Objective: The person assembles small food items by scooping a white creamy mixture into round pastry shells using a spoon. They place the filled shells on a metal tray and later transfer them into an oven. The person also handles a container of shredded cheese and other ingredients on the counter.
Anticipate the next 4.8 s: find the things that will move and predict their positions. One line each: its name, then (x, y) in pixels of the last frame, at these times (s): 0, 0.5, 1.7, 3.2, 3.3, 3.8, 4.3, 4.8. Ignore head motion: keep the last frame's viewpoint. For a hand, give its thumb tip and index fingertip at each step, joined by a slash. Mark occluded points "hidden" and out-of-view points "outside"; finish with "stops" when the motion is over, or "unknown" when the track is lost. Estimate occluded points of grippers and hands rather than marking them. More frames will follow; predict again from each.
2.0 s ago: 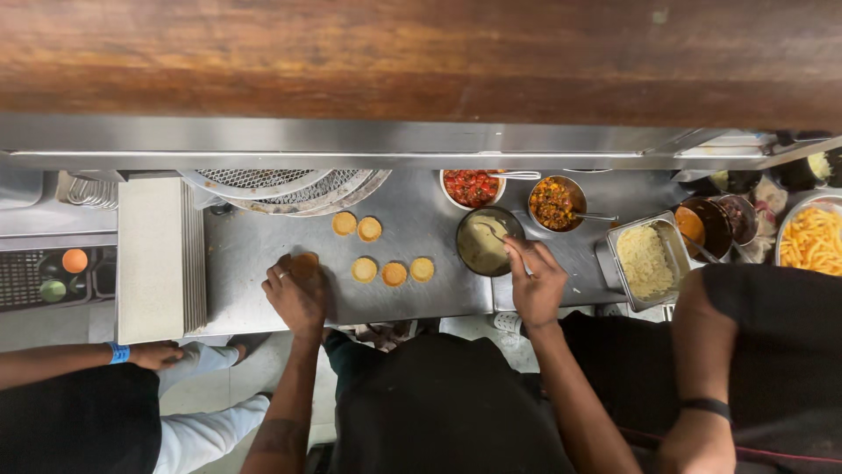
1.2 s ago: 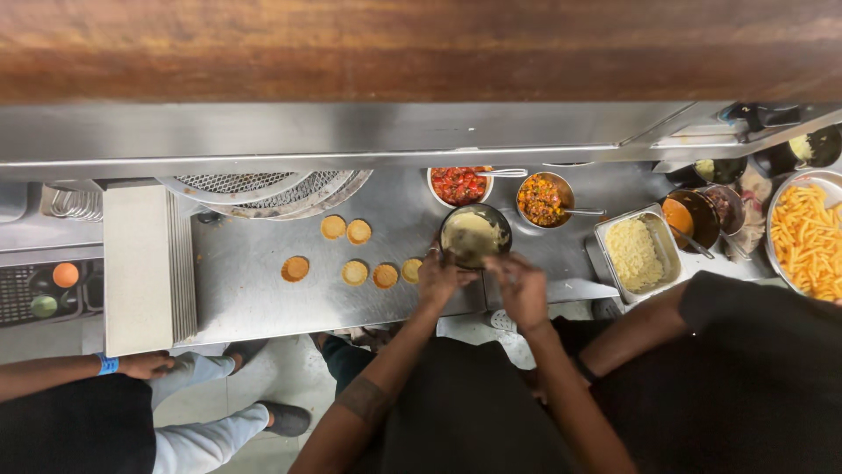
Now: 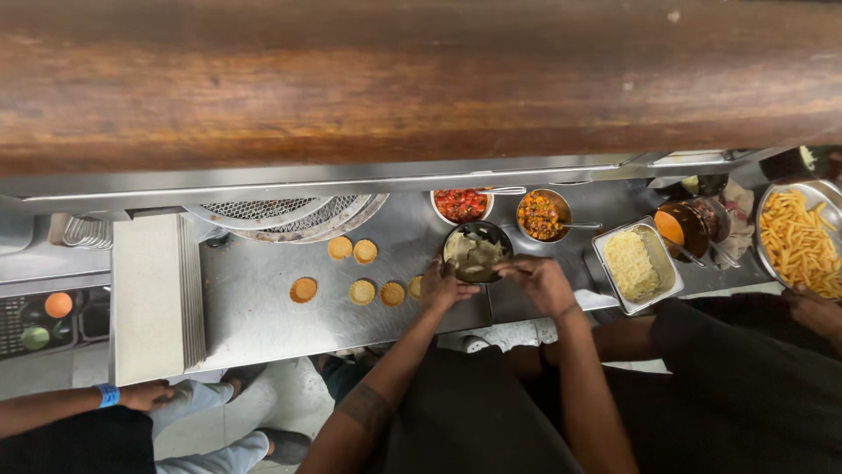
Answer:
metal spoon: (492, 263) (506, 242) (487, 247) (522, 247) (526, 248) (557, 249) (555, 256) (556, 258)
dark orange pastry shell: (303, 290) (303, 290) (303, 290) (293, 269) (333, 255) (493, 264) stops
left hand: (452, 261)/(443, 252) (457, 261)/(453, 260) (467, 260)/(457, 253) (317, 278)/(292, 260) (356, 273)/(336, 249) (505, 286)/(489, 247) (506, 290)/(489, 252) (505, 293)/(486, 254)
right hand: (505, 267)/(500, 259) (512, 244)/(509, 238) (494, 254)/(489, 248) (559, 248)/(552, 246) (560, 247)/(551, 246) (587, 244)/(577, 239) (579, 252)/(570, 247) (577, 257)/(570, 250)

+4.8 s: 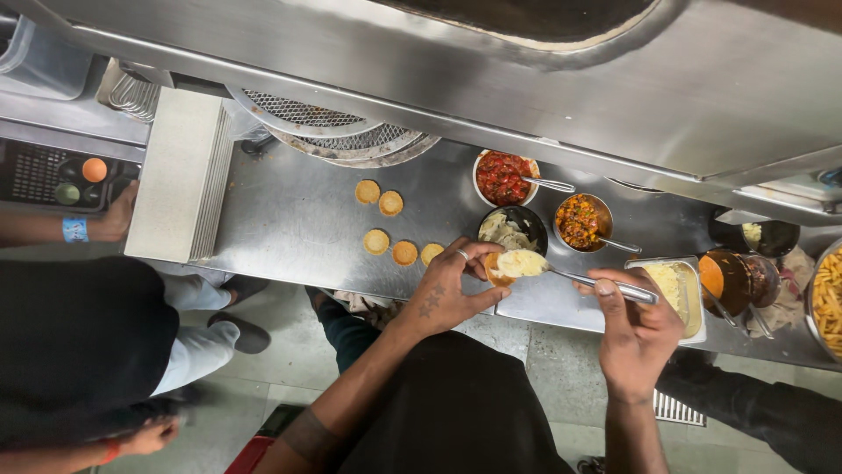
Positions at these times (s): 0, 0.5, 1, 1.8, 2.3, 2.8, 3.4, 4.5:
metal spoon: (571, 276) (548, 281) (561, 282) (541, 283) (548, 275) (569, 255) (523, 240) (546, 250)
dark orange pastry shell: (499, 269) (496, 269) (494, 266) (488, 265) (483, 262) (413, 243) (321, 238) (321, 238)
left hand: (505, 296)/(499, 250) (504, 292)/(494, 249) (502, 291)/(491, 246) (498, 288)/(490, 245) (494, 288)/(484, 244) (427, 261)/(409, 227) (397, 249)/(388, 247) (436, 269)/(415, 256)
right hand: (594, 282)/(589, 273) (575, 293)/(573, 282) (583, 294)/(581, 284) (565, 296)/(565, 287) (576, 286)/(571, 279) (598, 263)/(591, 255) (519, 244)/(517, 236) (585, 257)/(576, 253)

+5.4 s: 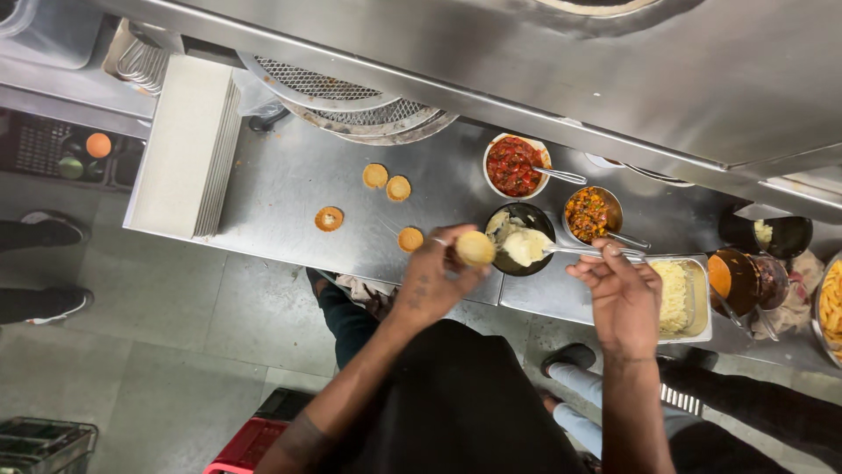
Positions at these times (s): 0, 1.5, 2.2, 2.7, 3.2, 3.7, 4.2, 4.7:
metal spoon: (571, 250) (570, 273) (583, 261) (568, 245) (566, 247) (559, 251) (532, 264) (522, 279)
pale yellow pastry shell: (475, 249) (495, 262) (489, 255) (372, 245) stops
pale yellow pastry shell: (438, 242) (438, 242) (438, 242) (438, 242) (438, 242) (462, 248) (469, 248) (469, 253)
left hand: (483, 269)/(471, 230) (507, 292)/(502, 240) (505, 286)/(495, 235) (388, 257)/(368, 230) (438, 263)/(428, 222) (469, 266)/(461, 229) (487, 271)/(474, 229) (487, 274)/(479, 233)
right hand: (614, 253)/(601, 247) (584, 275)/(582, 266) (599, 251)/(594, 244) (609, 238)/(598, 235) (606, 246)/(594, 243) (596, 259)/(585, 249) (563, 283)/(558, 268) (548, 299)/(546, 287)

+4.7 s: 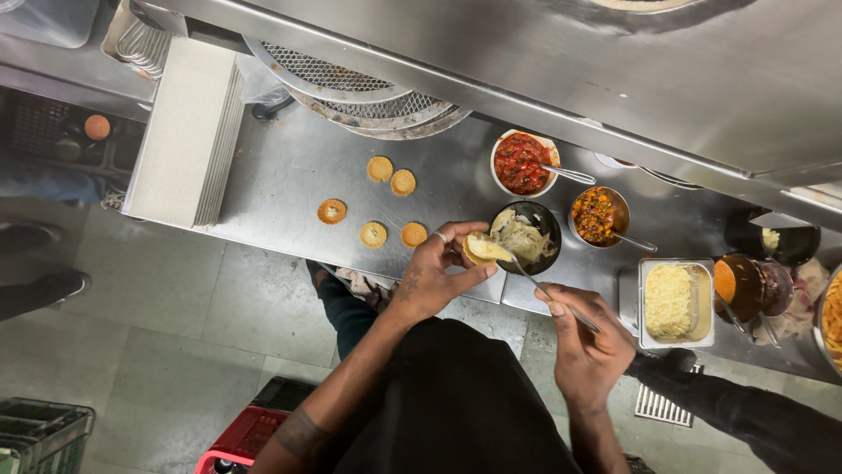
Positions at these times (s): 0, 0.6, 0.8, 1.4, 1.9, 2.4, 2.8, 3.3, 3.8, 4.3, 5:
metal spoon: (529, 278) (548, 277) (550, 265) (548, 275) (538, 272) (526, 272) (526, 274) (545, 272) (615, 257) (546, 241) (537, 235)
pale yellow pastry shell: (478, 250) (482, 254) (483, 260) (483, 255) (487, 259) (486, 257) (486, 256) (485, 256) (475, 252) (458, 252) (456, 251)
left hand: (492, 271)/(486, 229) (490, 282)/(497, 232) (495, 288)/(504, 238) (494, 282)/(499, 232) (496, 286)/(503, 236) (496, 285)/(499, 236) (496, 284)/(498, 235) (495, 284)/(499, 236) (483, 273)/(478, 231) (462, 272)/(456, 235) (491, 254)/(486, 248)
right hand: (554, 300)/(553, 287) (574, 289)/(569, 278) (572, 273)/(569, 261) (569, 284)/(567, 275) (554, 288)/(553, 278) (548, 308)/(544, 293) (542, 307)/(537, 295) (572, 301)/(568, 294) (654, 272)/(648, 264) (557, 243)/(557, 237) (547, 229)/(541, 227)

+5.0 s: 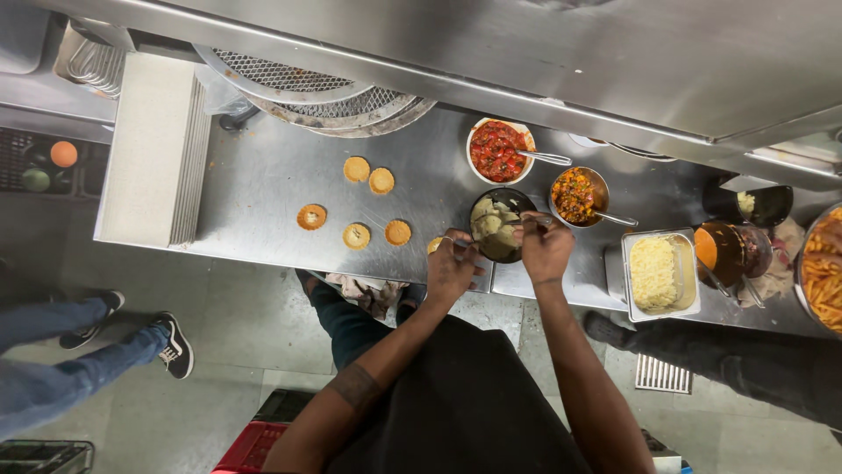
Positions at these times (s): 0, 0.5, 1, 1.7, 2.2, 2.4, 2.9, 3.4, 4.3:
metal spoon: (518, 224) (537, 228) (511, 220) (508, 222) (530, 221) (545, 228) (523, 255) (509, 268) (547, 258)
golden orange pastry shell: (397, 232) (397, 232) (396, 227) (455, 235) (453, 232) (462, 230) (485, 240) stops
left hand: (475, 247)/(470, 241) (425, 248)/(403, 220) (403, 240)/(388, 213) (472, 243)/(453, 221) (467, 244)/(454, 211) (472, 246)/(463, 208) (502, 259)/(482, 225) (497, 260)/(486, 227) (497, 273)/(489, 224)
right hand: (528, 217)/(522, 215) (574, 230)/(569, 228) (513, 222)/(512, 215) (524, 215)/(520, 214) (562, 224)/(554, 220) (579, 229)/(571, 228) (538, 271)/(538, 263) (523, 294)/(521, 285) (575, 259)/(569, 250)

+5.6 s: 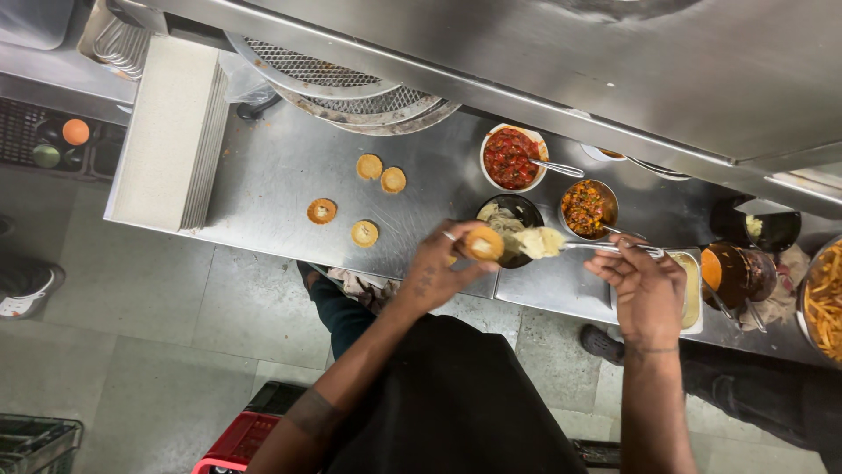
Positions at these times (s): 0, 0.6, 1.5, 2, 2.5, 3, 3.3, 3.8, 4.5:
metal spoon: (587, 246) (573, 243) (550, 240) (540, 256) (519, 272) (559, 265) (527, 263) (513, 279) (557, 289)
golden orange pastry shell: (483, 244) (410, 223) stops
golden pastry shell: (392, 179) (392, 179) (453, 223) (473, 239) (477, 243) (484, 255) (484, 253) (471, 242) (481, 257)
left hand: (489, 265)/(476, 224) (422, 238)/(401, 195) (457, 242)/(455, 200) (479, 262)/(473, 221) (482, 266)/(479, 224) (491, 281)/(490, 234) (492, 282)/(488, 233) (476, 263)/(478, 226) (479, 276)/(494, 238)
right hand: (627, 246)/(614, 240) (611, 249)/(603, 242) (592, 248)/(581, 240) (570, 269)/(565, 257) (551, 304)/(552, 293) (585, 263)/(581, 255) (548, 283)/(544, 274) (530, 325)/(530, 308) (600, 323)/(598, 310)

